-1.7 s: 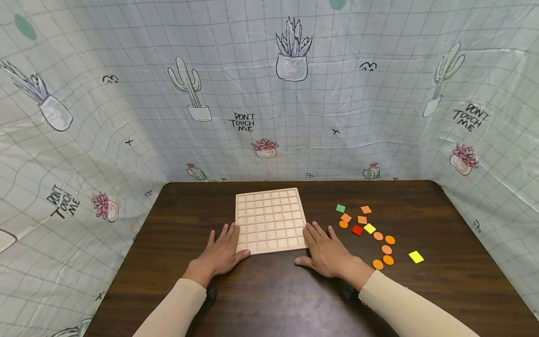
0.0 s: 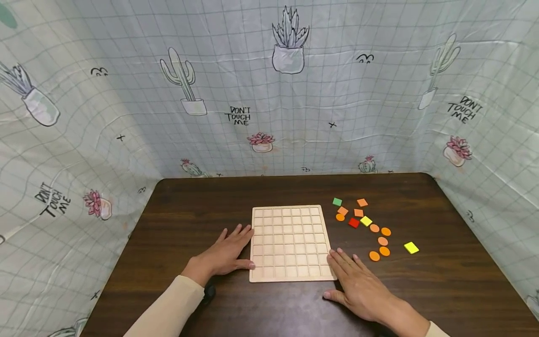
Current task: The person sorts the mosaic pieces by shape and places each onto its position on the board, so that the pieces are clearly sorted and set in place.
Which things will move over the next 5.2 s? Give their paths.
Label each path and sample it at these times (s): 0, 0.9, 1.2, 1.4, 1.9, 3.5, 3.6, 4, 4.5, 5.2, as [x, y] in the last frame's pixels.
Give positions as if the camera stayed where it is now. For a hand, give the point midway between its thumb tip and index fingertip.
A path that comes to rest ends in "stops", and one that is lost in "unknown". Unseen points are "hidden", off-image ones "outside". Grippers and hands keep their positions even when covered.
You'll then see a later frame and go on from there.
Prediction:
orange round piece: [375, 256] [375, 256] [375, 256] [375, 256] hidden [373, 254] [373, 252] [375, 246] [366, 243] [347, 236]
right hand: [326, 273] [330, 278] [330, 278] [331, 276] [352, 254] [373, 254] [373, 253] [374, 244] [367, 241] [347, 233]

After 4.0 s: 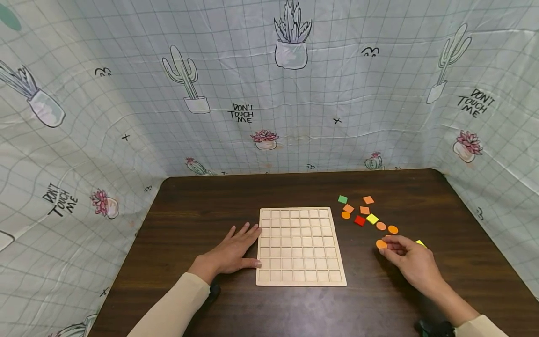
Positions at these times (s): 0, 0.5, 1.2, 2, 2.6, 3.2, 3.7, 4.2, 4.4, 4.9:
orange round piece: [382, 244] [372, 242] [353, 234] [310, 225] [284, 222] [272, 229] [271, 231] stops
right hand: [381, 243] [373, 239] [353, 231] [312, 222] [287, 222] [275, 226] [273, 229] stops

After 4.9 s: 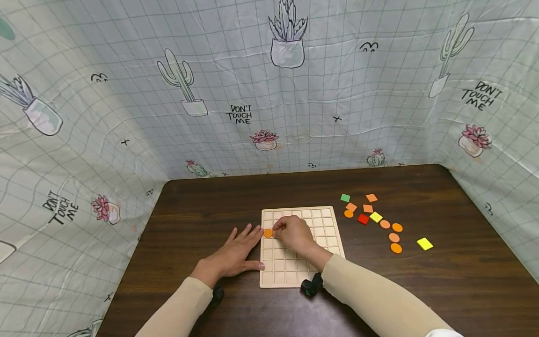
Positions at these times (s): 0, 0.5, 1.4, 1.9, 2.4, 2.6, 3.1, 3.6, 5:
right hand: [275, 231] [277, 227] [300, 222] [333, 227] [380, 233] [392, 239] [395, 247] [394, 249] [393, 240]

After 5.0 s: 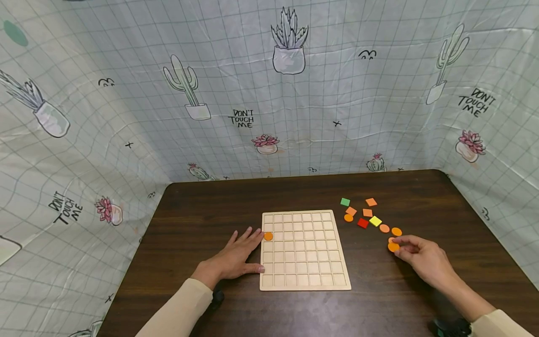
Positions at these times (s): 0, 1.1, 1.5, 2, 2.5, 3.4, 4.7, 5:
orange round piece: [393, 246] [331, 231] [305, 226] [283, 231] [281, 235] stops
right hand: [393, 243] [333, 228] [308, 224] [286, 229] [282, 232] [282, 231] [352, 222] [374, 228]

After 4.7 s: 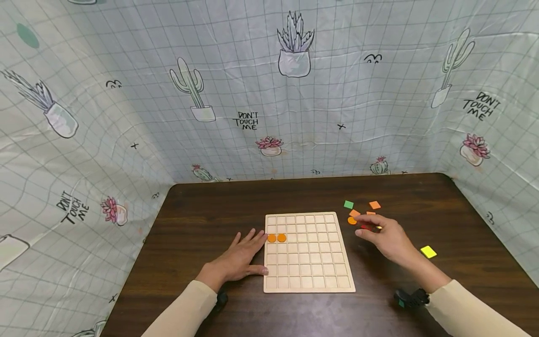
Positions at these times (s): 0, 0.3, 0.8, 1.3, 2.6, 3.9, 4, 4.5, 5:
peach round piece: [397, 244] [397, 244] [397, 244] [397, 244] [394, 238] [341, 230] [336, 230] [318, 228] [301, 231]
right hand: [355, 224] [378, 230] [398, 244] [396, 244] [392, 237] [341, 229] [337, 229] [318, 226] [302, 229]

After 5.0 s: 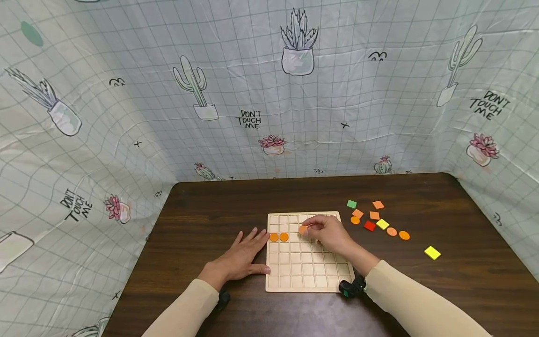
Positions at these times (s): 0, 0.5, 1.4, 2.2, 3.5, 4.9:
peach round piece: [303, 230] [298, 235] stops
right hand: [305, 229] [299, 233] [296, 234] [296, 233] [318, 222] [392, 221]

